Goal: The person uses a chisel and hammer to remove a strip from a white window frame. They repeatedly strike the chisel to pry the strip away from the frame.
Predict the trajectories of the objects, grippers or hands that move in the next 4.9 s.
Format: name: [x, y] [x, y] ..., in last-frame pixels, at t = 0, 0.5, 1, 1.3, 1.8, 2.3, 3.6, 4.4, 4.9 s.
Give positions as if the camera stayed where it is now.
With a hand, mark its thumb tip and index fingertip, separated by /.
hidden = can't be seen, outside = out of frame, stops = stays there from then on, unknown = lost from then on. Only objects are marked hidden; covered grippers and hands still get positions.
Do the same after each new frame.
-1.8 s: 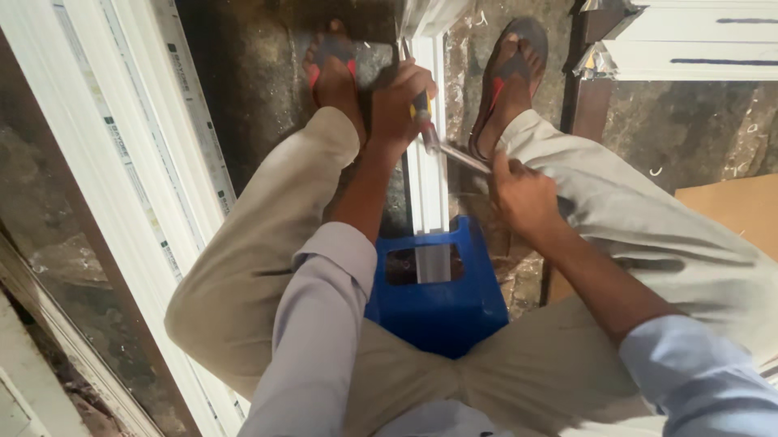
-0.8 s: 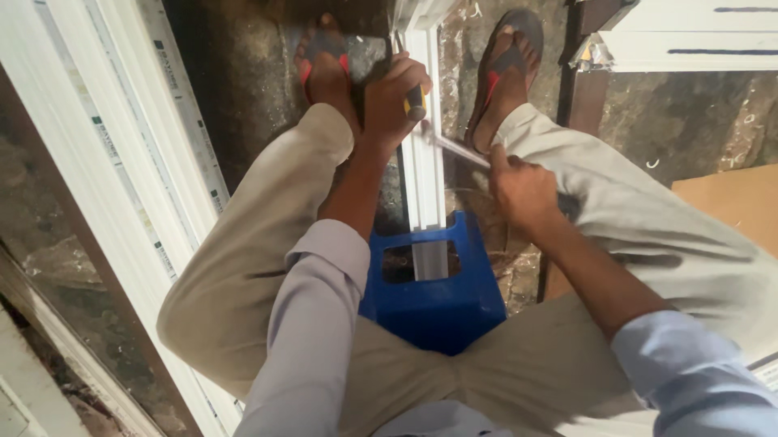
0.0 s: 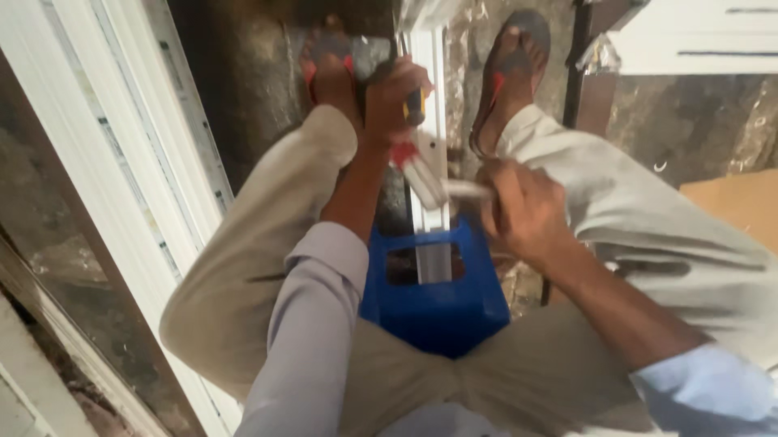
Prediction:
chisel with yellow and black handle: [411, 87] [412, 90] [411, 95] [411, 93] [407, 91] [405, 93] [404, 96] [401, 81] [372, 68]
metal hammer with red tip: [468, 191] [463, 181] [468, 162] [468, 167] [467, 158] [500, 133] hidden hidden hidden
left hand: [433, 95]/[426, 85] [432, 95]/[426, 91] [431, 107]/[428, 94] [435, 101]/[426, 92] [430, 91]/[422, 89] [428, 86]/[420, 89] [440, 119]/[419, 104] [438, 92]/[411, 73] [398, 57]/[383, 53]
right hand: [490, 195]/[492, 177] [485, 187]/[490, 172] [488, 186]/[495, 166] [484, 188]/[489, 166] [484, 181]/[483, 159] [509, 160]/[518, 150] [426, 135]/[437, 127] [394, 190]/[403, 181] [389, 182]/[399, 175]

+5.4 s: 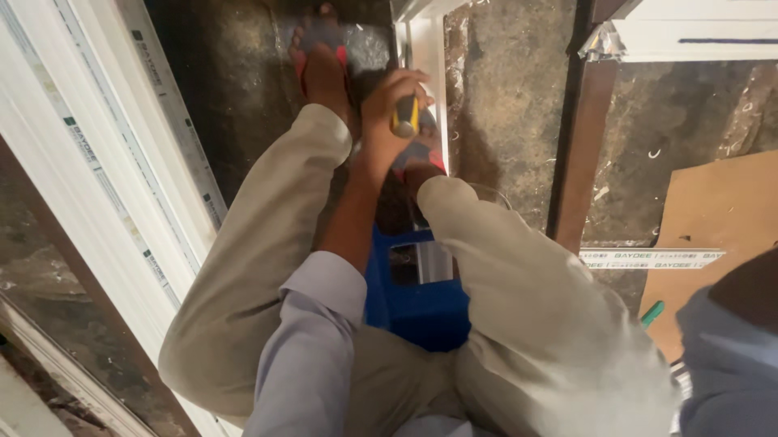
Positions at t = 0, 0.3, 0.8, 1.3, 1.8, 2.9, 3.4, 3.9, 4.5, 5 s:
chisel with yellow and black handle: [405, 95] [423, 103] [430, 99] [409, 97] [410, 89] [419, 71] [418, 65] [425, 56] [423, 45] [425, 43]
metal hammer with red tip: hidden [676, 160] [505, 98] [463, 108] [524, 124] [531, 122] [514, 129] [522, 123] [560, 128] [520, 126]
left hand: [425, 107]/[420, 100] [440, 138]/[436, 120] [453, 140]/[449, 95] [415, 97]/[403, 81] [414, 81]/[427, 97] [415, 48]/[431, 77] [422, 46]/[432, 69] [422, 38]/[442, 60] [418, 20]/[436, 43] [420, 26]/[438, 47]
right hand: [406, 175]/[416, 168] [615, 145]/[623, 144] [468, 129]/[473, 103] [437, 148]/[440, 110] [524, 135]/[509, 155] [529, 139]/[527, 149] [518, 141]/[525, 142] [524, 138]/[530, 143] [558, 141]/[544, 158] [517, 129]/[511, 159]

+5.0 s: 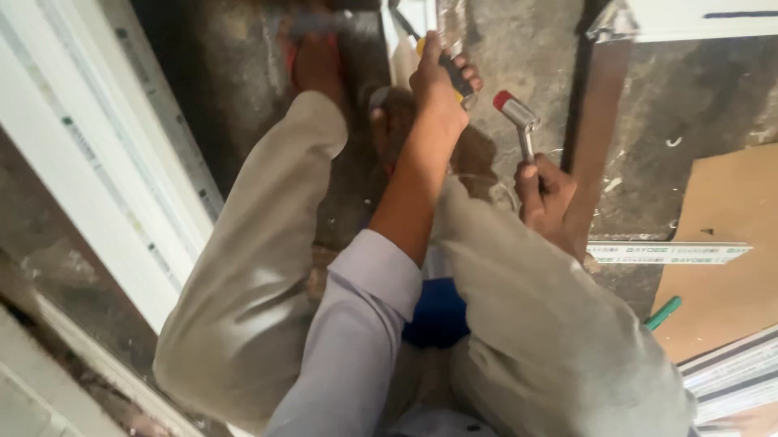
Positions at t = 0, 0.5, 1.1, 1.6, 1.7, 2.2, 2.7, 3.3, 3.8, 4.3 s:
chisel with yellow and black handle: [432, 53] [434, 46] [421, 51] [424, 49] [423, 45] [431, 29] [430, 22] [434, 20] [422, 22] [417, 30]
metal hammer with red tip: [528, 153] [526, 136] [534, 148] [542, 142] [537, 143] [581, 165] [602, 174] [631, 176] [569, 157] [548, 177]
left hand: [426, 36]/[446, 57] [431, 18]/[450, 40] [426, 29]/[438, 55] [423, 27]/[440, 53] [424, 24]/[440, 52] outside/[446, 21] outside/[444, 13] outside/[449, 10] outside/[435, 16] outside/[428, 25]
right hand: [523, 158]/[518, 185] [533, 149]/[529, 169] [532, 151]/[524, 178] [542, 152]/[533, 183] [534, 153]/[530, 182] [567, 161]/[559, 179] [609, 174]/[595, 170] [602, 178]/[576, 187] [543, 153]/[546, 166] [540, 157]/[536, 161]

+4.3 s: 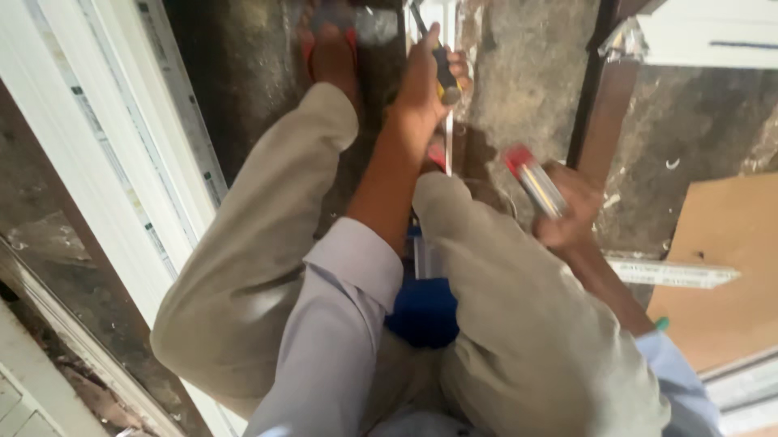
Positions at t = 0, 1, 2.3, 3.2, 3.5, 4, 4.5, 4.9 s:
chisel with yellow and black handle: [435, 53] [437, 56] [406, 80] [426, 98] [409, 91] [422, 103] [422, 114] [425, 128]
metal hammer with red tip: [547, 200] [496, 156] [571, 172] [581, 200] [598, 197] [583, 191] [593, 201] [659, 183]
left hand: [436, 21]/[447, 50] [446, 25]/[451, 60] [426, 75]/[420, 94] [422, 83]/[434, 107] [403, 70]/[415, 101] [423, 84]/[432, 119] [423, 103]/[428, 125] [423, 114]/[437, 132]
right hand: [542, 182]/[537, 184] [500, 167]/[507, 178] [562, 187]/[560, 211] [574, 216]/[567, 227] [589, 215]/[576, 231] [574, 208]/[566, 222] [586, 214]/[577, 228] [638, 201]/[624, 233]

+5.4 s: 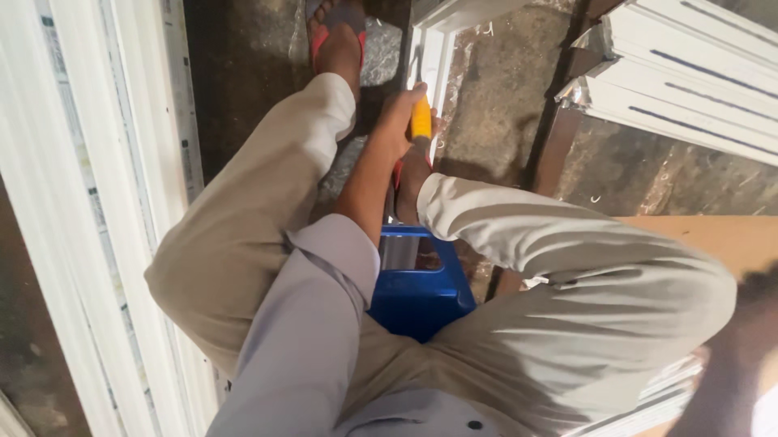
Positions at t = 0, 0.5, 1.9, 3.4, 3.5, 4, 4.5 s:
chisel with yellow and black handle: [421, 95] [419, 91] [417, 87] [418, 79] stops
metal hammer with red tip: [619, 217] [661, 285] [519, 199] [440, 173] stops
left hand: [423, 88]/[424, 94] [418, 76]/[429, 92] [417, 71]/[426, 89] [419, 64]/[428, 78] [420, 66]/[429, 78] [423, 58]/[433, 70] [421, 58]/[435, 75]
right hand: [412, 163]/[426, 181] [671, 310]/[662, 315] [512, 215]/[496, 233] [438, 183]/[439, 194] [432, 182]/[436, 197] [439, 188]/[438, 199] [434, 195]/[434, 196]

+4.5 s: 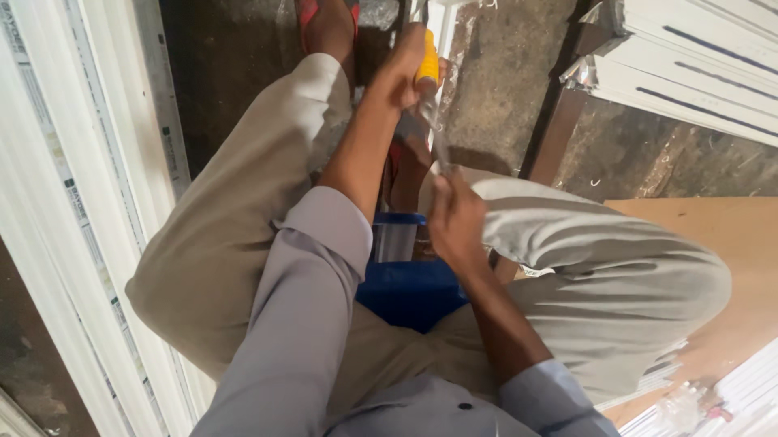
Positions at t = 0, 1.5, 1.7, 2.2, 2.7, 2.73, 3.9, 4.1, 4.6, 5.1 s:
chisel with yellow and black handle: [427, 45] [431, 48] [433, 52] [440, 54] [436, 51] [437, 52] [437, 55] [434, 55] [433, 59] [431, 61]
metal hammer with red tip: [442, 158] [488, 257] [449, 168] [457, 168] [485, 184] [469, 166] [455, 170] [495, 251] [531, 219] [488, 249]
right hand: [441, 180]/[440, 180] [457, 215]/[450, 216] [447, 174]/[435, 194] [450, 184]/[445, 186] [461, 190]/[451, 188] [456, 184]/[448, 189] [453, 185]/[436, 208] [472, 236]/[456, 239] [503, 220]/[478, 223] [452, 222]/[466, 218]

